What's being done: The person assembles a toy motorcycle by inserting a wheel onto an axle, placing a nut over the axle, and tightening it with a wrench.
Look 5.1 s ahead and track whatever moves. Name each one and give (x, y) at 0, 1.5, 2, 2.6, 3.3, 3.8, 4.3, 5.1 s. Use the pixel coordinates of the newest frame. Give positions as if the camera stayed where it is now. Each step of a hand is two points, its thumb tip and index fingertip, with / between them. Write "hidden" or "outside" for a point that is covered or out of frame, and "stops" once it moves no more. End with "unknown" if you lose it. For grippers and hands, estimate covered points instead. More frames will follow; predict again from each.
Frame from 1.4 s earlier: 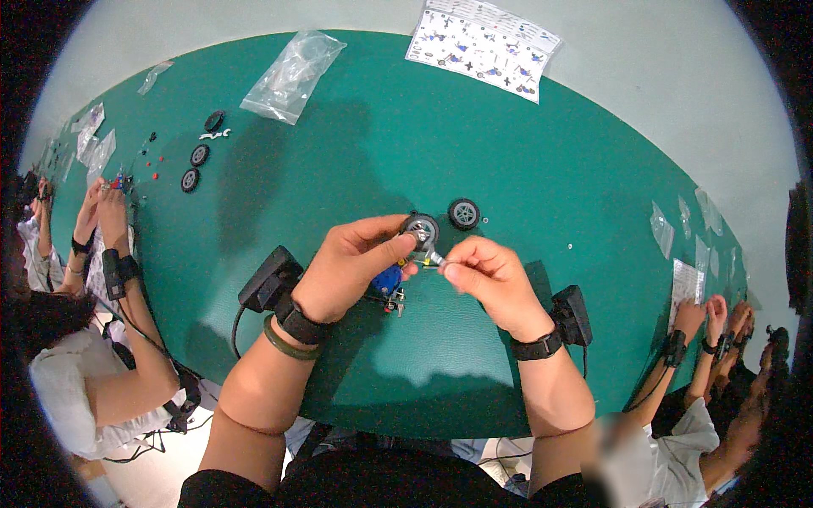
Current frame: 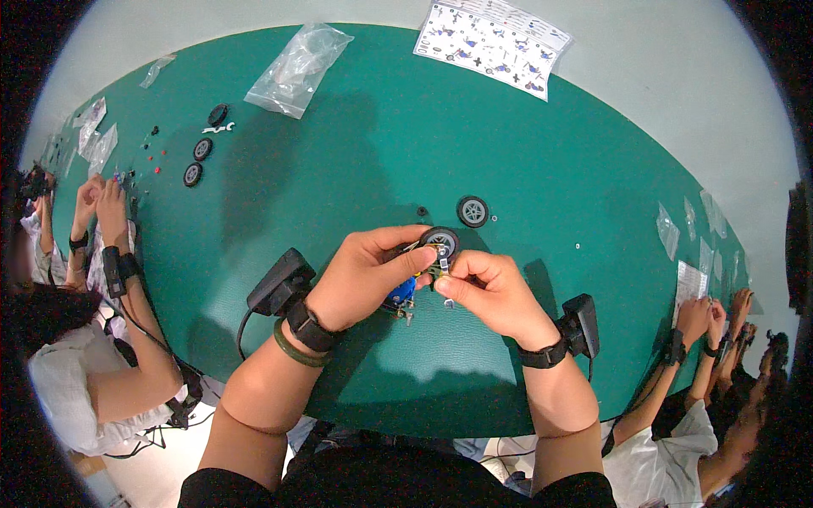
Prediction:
blue toy motorcycle with wheel: (406, 287) (404, 288) (394, 264) (403, 287) (402, 292) (399, 275) stops
small silver wrench: (445, 271) (451, 262) (451, 251) (456, 252) (453, 261) (446, 252) (453, 254) (443, 258)
left hand: (430, 256)/(435, 237) (429, 258)/(436, 240) (410, 227)/(418, 214) (428, 252)/(432, 235) (427, 260)/(429, 243) (418, 242)/(425, 223) (422, 254)/(428, 237) (422, 246)/(429, 229)
right hand: (439, 285)/(458, 294) (455, 265)/(469, 283) (454, 260)/(457, 271) (460, 252)/(467, 261) (453, 263)/(466, 279) (447, 265)/(448, 273) (460, 253)/(463, 260) (440, 268)/(450, 286)

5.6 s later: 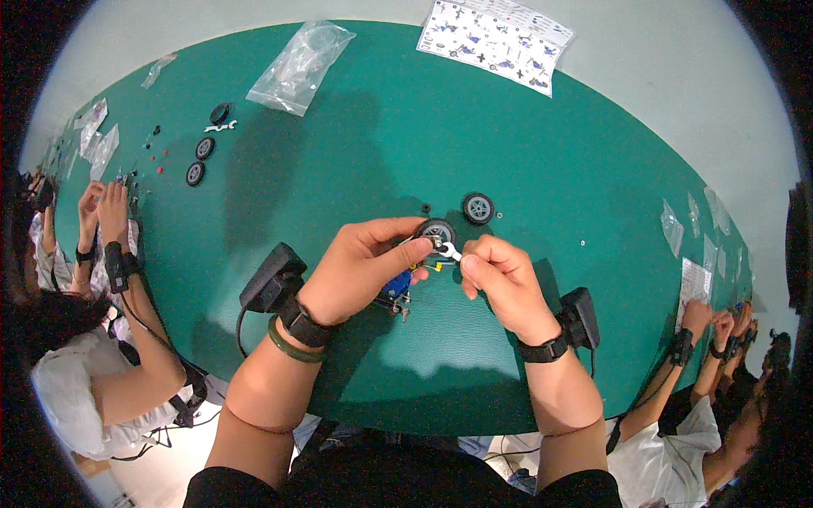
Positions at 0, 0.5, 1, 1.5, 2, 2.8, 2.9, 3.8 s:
blue toy motorcycle with wheel: (399, 281) (398, 291) (399, 289) (400, 289) (401, 280) (391, 264) (398, 276) (397, 286)
small silver wrench: (459, 257) (461, 257) (459, 256) (458, 254) (451, 249) (438, 265) (462, 249) (454, 258)
left hand: (427, 247)/(436, 234) (431, 260)/(439, 246) (431, 259)/(438, 245) (430, 257)/(435, 242) (425, 245)/(432, 231) (408, 222)/(415, 208) (420, 242)/(430, 226) (426, 252)/(432, 240)
right hand: (466, 259)/(473, 279) (466, 254)/(478, 272) (462, 254)/(475, 266) (462, 255)/(475, 271) (465, 254)/(465, 271) (448, 270)/(453, 283) (463, 257)/(467, 264) (459, 264)/(469, 270)

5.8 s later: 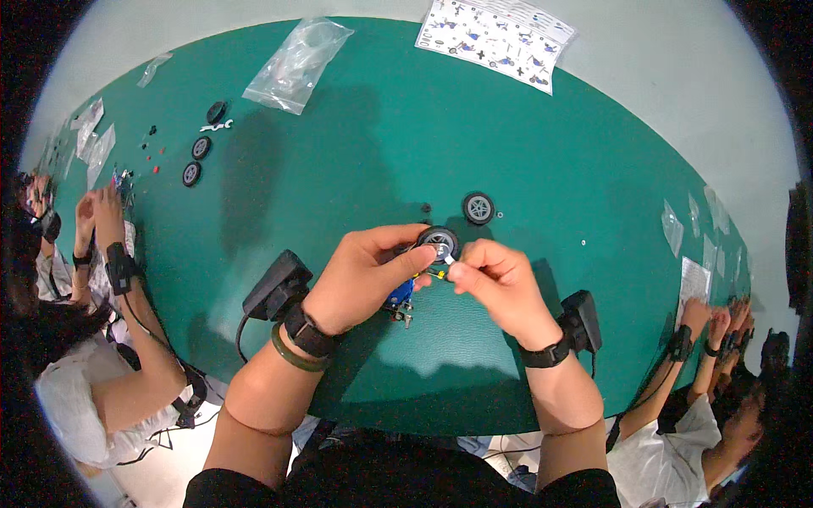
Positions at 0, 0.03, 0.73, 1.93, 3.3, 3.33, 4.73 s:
blue toy motorcycle with wheel: (404, 290) (405, 289) (399, 275) (398, 286) (393, 290) (393, 290) (393, 269)
small silver wrench: (451, 262) (450, 264) (457, 250) (457, 252) (456, 259) (456, 260) (462, 242)
left hand: (433, 254)/(438, 240) (433, 255)/(438, 242) (426, 240)/(433, 227) (431, 252)/(436, 237) (428, 256)/(436, 244) (427, 259)/(436, 246) (421, 233)/(428, 221)
right hand: (455, 266)/(471, 281) (451, 271)/(468, 285) (464, 252)/(468, 261) (463, 252)/(469, 268) (458, 262)/(469, 276) (458, 263)/(470, 277) (464, 247)/(463, 279)

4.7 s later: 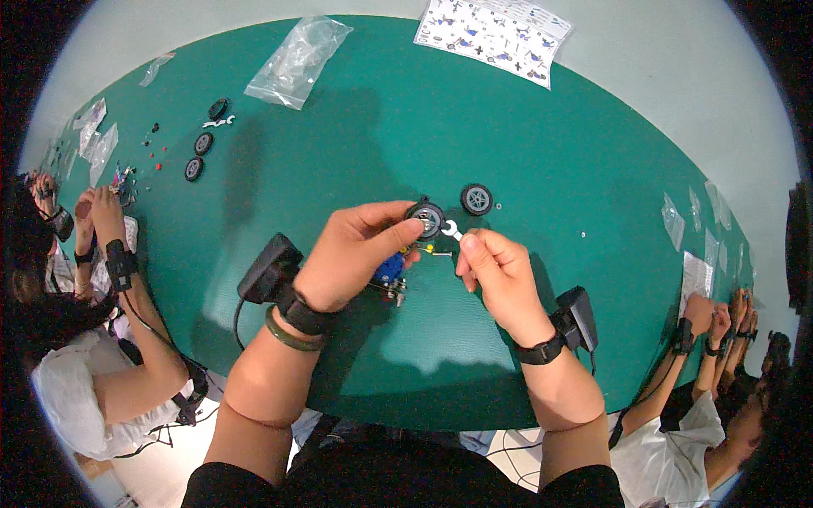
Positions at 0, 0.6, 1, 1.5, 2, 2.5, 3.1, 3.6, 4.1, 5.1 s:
blue toy motorcycle with wheel: (391, 265) (387, 289) (402, 276) (392, 283) (389, 293) (395, 280) (394, 279) (394, 294) (397, 276) (389, 274)
small silver wrench: (460, 237) (448, 262) (444, 254) (451, 258) (454, 267) (442, 261) (449, 250) (460, 261) (446, 250) (450, 251)
left hand: (419, 229)/(426, 218) (427, 260)/(435, 250) (431, 244)/(439, 230) (427, 246)/(435, 237) (433, 267)/(442, 253) (430, 248)/(437, 237) (427, 244)/(437, 232) (434, 271)/(442, 260) (427, 240)/(435, 227) (424, 239)/(430, 230)
right hand: (462, 243)/(462, 275) (451, 261)/(463, 289) (439, 262)/(427, 278) (459, 254)/(473, 288) (459, 264)/(474, 288) (438, 273)/(447, 291) (455, 253)/(463, 279) (460, 248)/(468, 267) (449, 259)/(454, 275) (455, 254)/(463, 264)

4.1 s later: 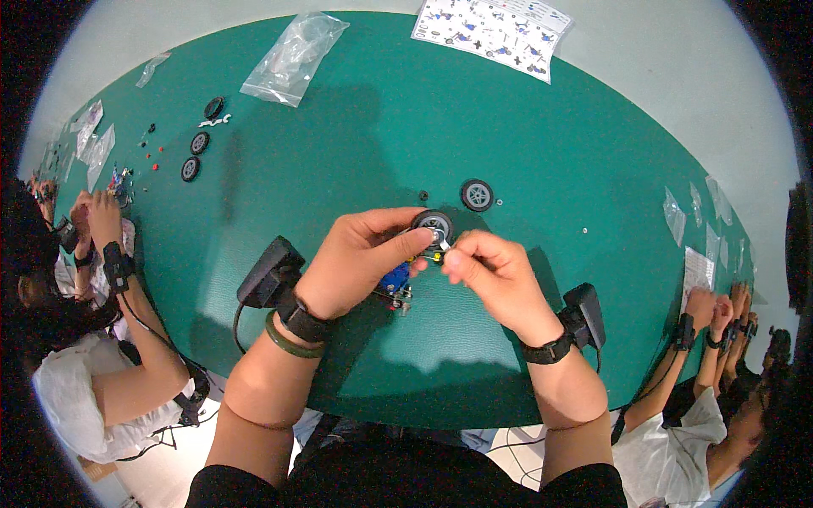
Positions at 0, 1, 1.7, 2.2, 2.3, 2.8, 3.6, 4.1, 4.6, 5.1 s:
blue toy motorcycle with wheel: (396, 274) (388, 273) (392, 278) (393, 268) (392, 275) (392, 274) (388, 277) (388, 278) (400, 280) (385, 256)
left hand: (426, 238)/(435, 224) (423, 237)/(429, 227) (427, 244)/(434, 233) (422, 229)/(428, 221) (425, 235)/(430, 226) (426, 242)/(435, 230) (423, 241)/(432, 231) (423, 244)/(432, 234) (430, 242)/(437, 233) (406, 215)/(415, 202)
right hand: (448, 257)/(454, 272) (455, 252)/(462, 262) (444, 263)/(460, 278) (460, 245)/(462, 258) (455, 249)/(461, 262) (444, 257)/(459, 272) (453, 251)/(462, 267) (446, 257)/(458, 272) (436, 264)/(436, 274) (438, 263)/(442, 279)

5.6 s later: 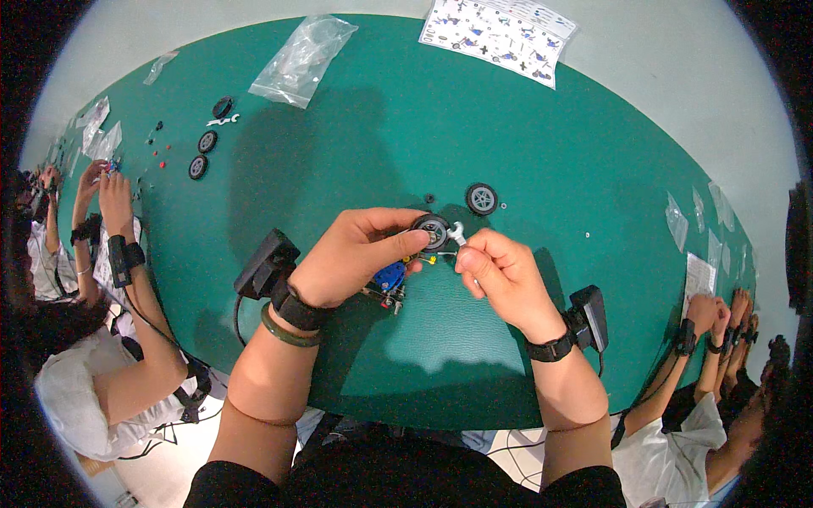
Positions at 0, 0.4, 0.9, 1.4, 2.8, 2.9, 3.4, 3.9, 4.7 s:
small silver wrench: (461, 241) (450, 255) (447, 254) (446, 259) (447, 265) (447, 263) (455, 251) stops
right hand: (457, 256)/(457, 272) (457, 257)/(473, 272) (453, 257)/(463, 272) (440, 270)/(441, 283) (436, 275)/(445, 287) (441, 273)/(447, 286) (462, 251)/(461, 265) (452, 256)/(457, 272) (457, 255)/(454, 276)

